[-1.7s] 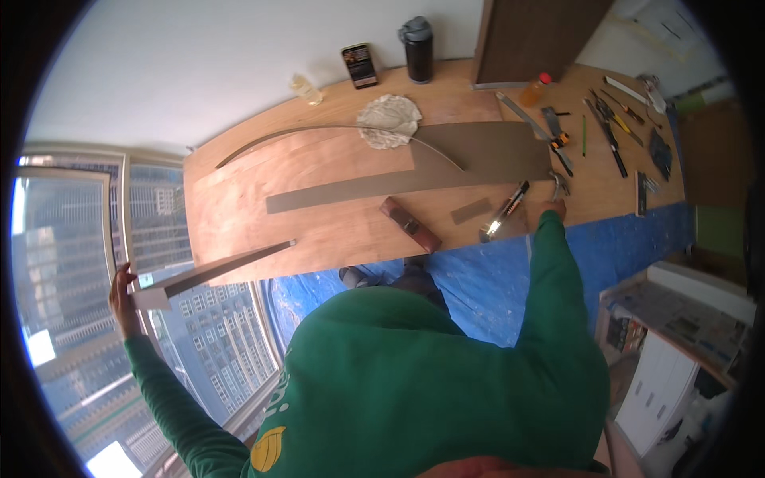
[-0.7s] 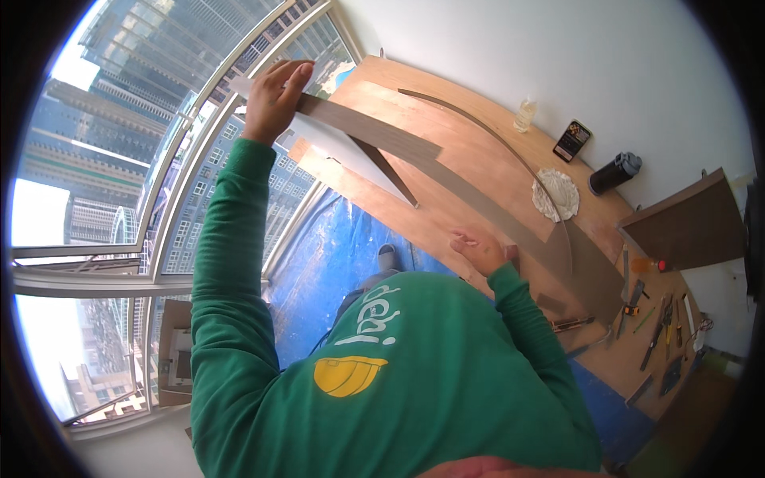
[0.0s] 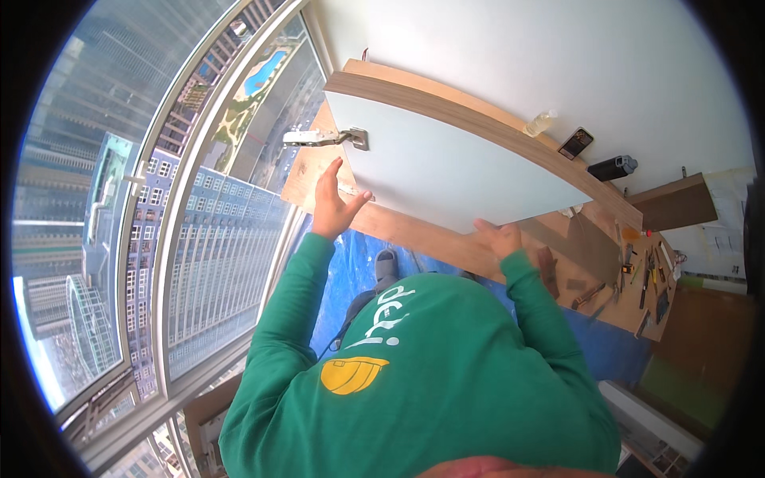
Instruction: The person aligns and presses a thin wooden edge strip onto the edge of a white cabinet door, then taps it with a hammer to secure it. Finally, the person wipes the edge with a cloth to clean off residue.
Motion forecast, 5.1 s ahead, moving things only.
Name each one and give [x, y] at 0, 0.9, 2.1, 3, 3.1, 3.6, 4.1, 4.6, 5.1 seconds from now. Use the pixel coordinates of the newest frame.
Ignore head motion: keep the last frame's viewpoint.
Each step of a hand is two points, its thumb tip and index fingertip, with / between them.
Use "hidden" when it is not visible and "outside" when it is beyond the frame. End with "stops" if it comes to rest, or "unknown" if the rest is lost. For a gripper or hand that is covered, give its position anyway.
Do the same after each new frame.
white and wood-grain cabinet door with hinges: [442, 167] [471, 121] [451, 152] [402, 166] [403, 172] [400, 177] [401, 174] [413, 181] [387, 180]
left hand: [363, 186]/[350, 170] [389, 125]/[385, 120] [351, 58]/[358, 58] [311, 127]/[315, 142] [320, 133]/[322, 147] [335, 142]/[334, 157] [323, 151]/[328, 165] [403, 200]/[423, 184] [527, 263]/[574, 217]
right hand: [476, 219]/[483, 208] [541, 164]/[537, 150] [580, 114]/[566, 96] [495, 190]/[476, 202] [494, 199]/[474, 209] [483, 210]/[461, 221] [481, 209]/[461, 216] [481, 209]/[459, 218] [490, 228]/[492, 217]

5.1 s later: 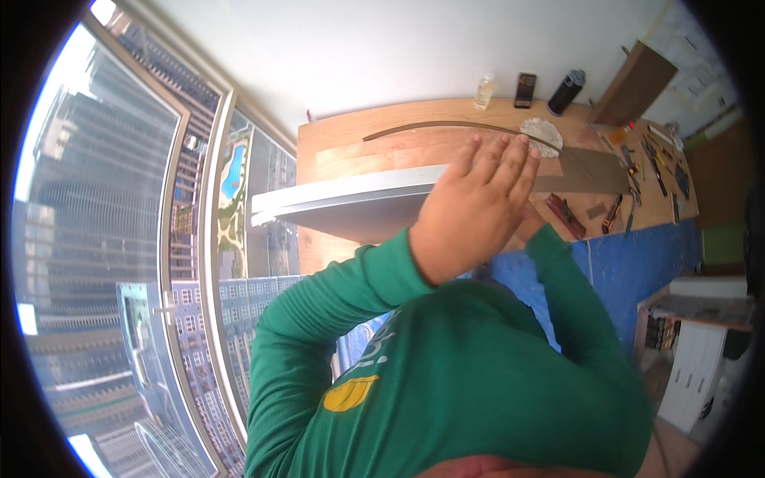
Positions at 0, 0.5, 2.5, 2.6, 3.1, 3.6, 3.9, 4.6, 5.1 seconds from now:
white and wood-grain cabinet door with hinges: [377, 213] [405, 211] [410, 224] [407, 232] [403, 231] [400, 237] [405, 236] [412, 243] [411, 239]
crumpled white cloth: [543, 136] [543, 136] [543, 136] [543, 136] [543, 136] [543, 136] [543, 136] [531, 142] [548, 103]
long thin wooden edge strip: [472, 124] [472, 124] [485, 129] [481, 132] [481, 119] [495, 131] [494, 134] [439, 127] [439, 127]
left hand: [521, 215]/[534, 152] [375, 218]/[346, 156] [293, 136]/[279, 144] [288, 142]/[279, 163] [279, 146]/[274, 172] [276, 159]/[270, 182] [285, 158]/[276, 179] [293, 179]/[286, 199] [295, 178]/[289, 196]
right hand: [486, 205]/[483, 195] [478, 208]/[476, 199] [550, 160]/[549, 155] [551, 161]/[551, 152] [554, 161]/[547, 150] [557, 156]/[555, 143] [563, 163]/[559, 150] [538, 146]/[542, 142] [550, 118]/[553, 114]

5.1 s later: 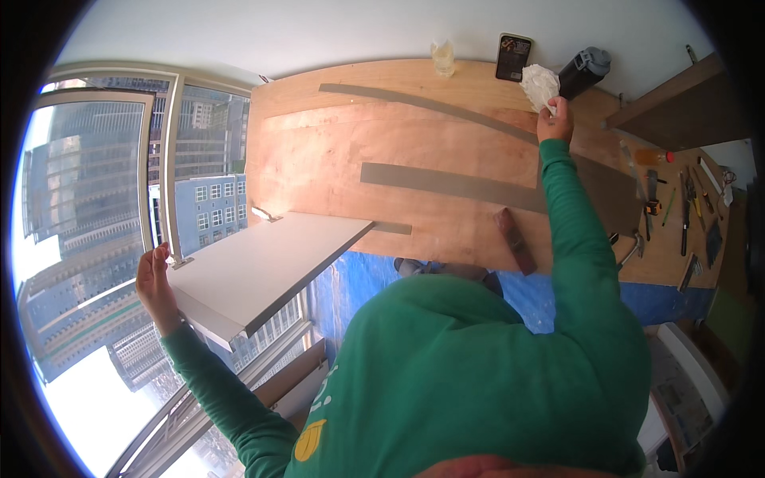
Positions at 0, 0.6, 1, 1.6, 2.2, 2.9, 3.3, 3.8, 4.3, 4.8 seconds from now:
white and wood-grain cabinet door with hinges: [265, 265] [266, 270] [270, 279] [263, 285] [264, 287] [262, 287] stops
crumpled white cloth: [540, 87] [409, 107] [417, 130] stops
small clear bottle of yellowish liquid: [443, 60] [443, 60] [443, 60] [447, 57] [458, 132] [458, 129] [459, 127] [457, 133] [443, 70] [439, 53]
left hand: [155, 249]/[163, 249] [160, 258]/[166, 257] [166, 277]/[171, 274] [165, 282]/[171, 278] stops
right hand: [544, 107]/[550, 102] [432, 117]/[418, 103] [440, 92]/[463, 74] [439, 55]/[453, 44] [448, 135]/[454, 111] unknown

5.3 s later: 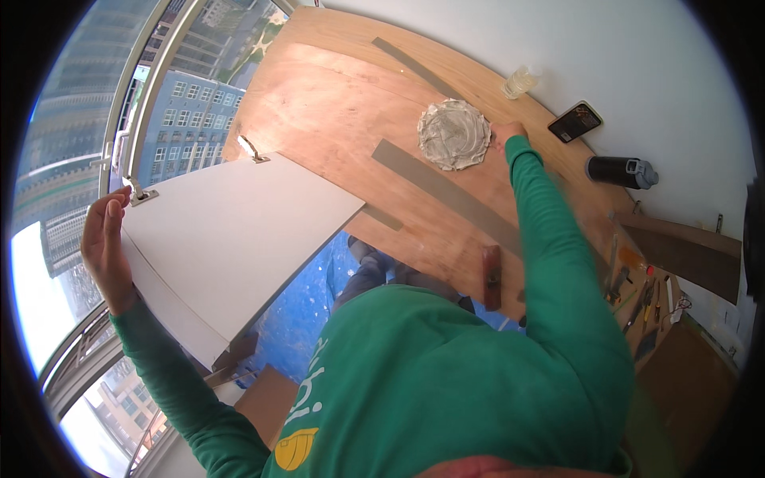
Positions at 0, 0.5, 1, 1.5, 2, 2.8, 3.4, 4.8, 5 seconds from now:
white and wood-grain cabinet door with hinges: [235, 237] [222, 241] [223, 228] [195, 247] [186, 241] [208, 215] [192, 234] [192, 246] [183, 245]
crumpled white cloth: [454, 134] [455, 135] [406, 184] [102, 388] [102, 376] [94, 363] [92, 346] [78, 271] [92, 333]
left hand: [112, 201]/[122, 193] [115, 164]/[127, 156] [112, 125]/[131, 126] [92, 151]/[120, 123] [94, 174]/[87, 161] [106, 161]/[139, 129] [107, 163]/[138, 139] [116, 155]/[129, 140] [110, 165]/[130, 149]
right hand: [491, 124]/[498, 132] [475, 132]/[476, 129] [471, 127]/[459, 97] [197, 310]/[181, 254] [226, 299]/[194, 275] [220, 306]/[213, 277] [216, 310]/[198, 298] [122, 203]/[117, 184] [186, 309]/[182, 294]

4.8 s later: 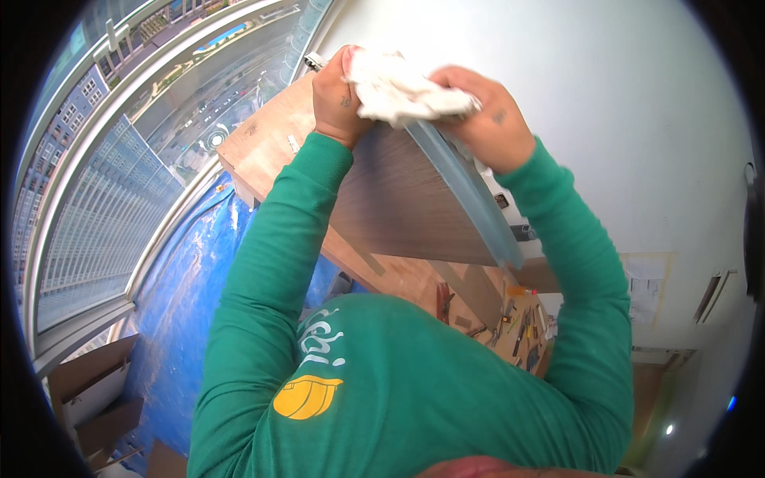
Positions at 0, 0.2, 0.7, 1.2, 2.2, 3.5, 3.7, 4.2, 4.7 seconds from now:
white and wood-grain cabinet door with hinges: [406, 203] [399, 198] [400, 199] [404, 195] [409, 190] [404, 193] [406, 195] [405, 191] [406, 186]
crumpled white cloth: [404, 92] [491, 217] [467, 152] [495, 181] [446, 95] [468, 181] [430, 129] [392, 21] [498, 144]
left hand: [359, 52]/[374, 59] [346, 48]/[360, 64] [344, 46]/[356, 65] [352, 46]/[360, 69] [360, 43]/[364, 66] [363, 51]/[368, 32] [363, 51]/[363, 29] [364, 55]/[351, 22] [366, 59]/[361, 26]
right hand: [422, 115]/[422, 95] [500, 232]/[501, 220] [463, 170]/[464, 161] [479, 188]/[475, 178] [431, 105]/[425, 98] [486, 209]/[488, 183] [455, 151]/[452, 122] [386, 25]/[385, 24] [497, 155]/[495, 144]

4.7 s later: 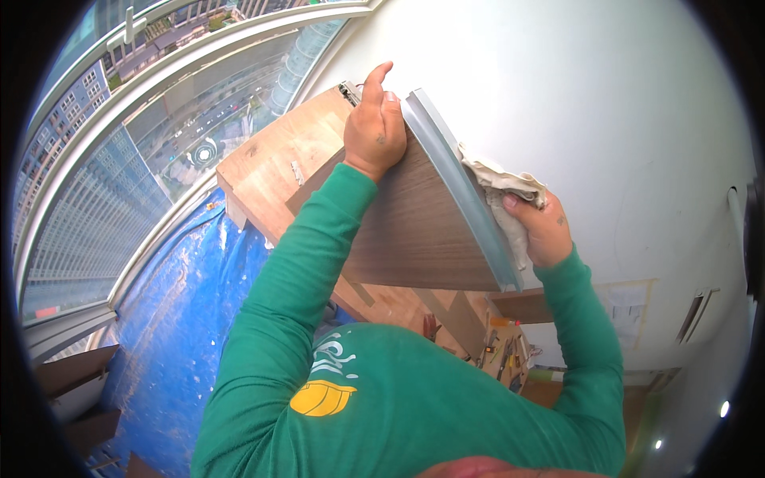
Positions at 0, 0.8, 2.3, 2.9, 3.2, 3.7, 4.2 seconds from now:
crumpled white cloth: [504, 189] [432, 87] [437, 87] [514, 239] [539, 271] [508, 259] [483, 212]
left hand: [389, 97]/[387, 63] [392, 97]/[382, 63] [394, 100]/[383, 59] [383, 97]/[376, 59] [383, 90]/[373, 54] [388, 88]/[383, 54] [394, 91]/[400, 61]
right hand: [503, 200]/[501, 189] [428, 94]/[418, 85] [441, 106]/[429, 100] [507, 245]/[507, 243] [548, 270]/[540, 255] [512, 287]/[521, 265] [492, 238]/[501, 213]

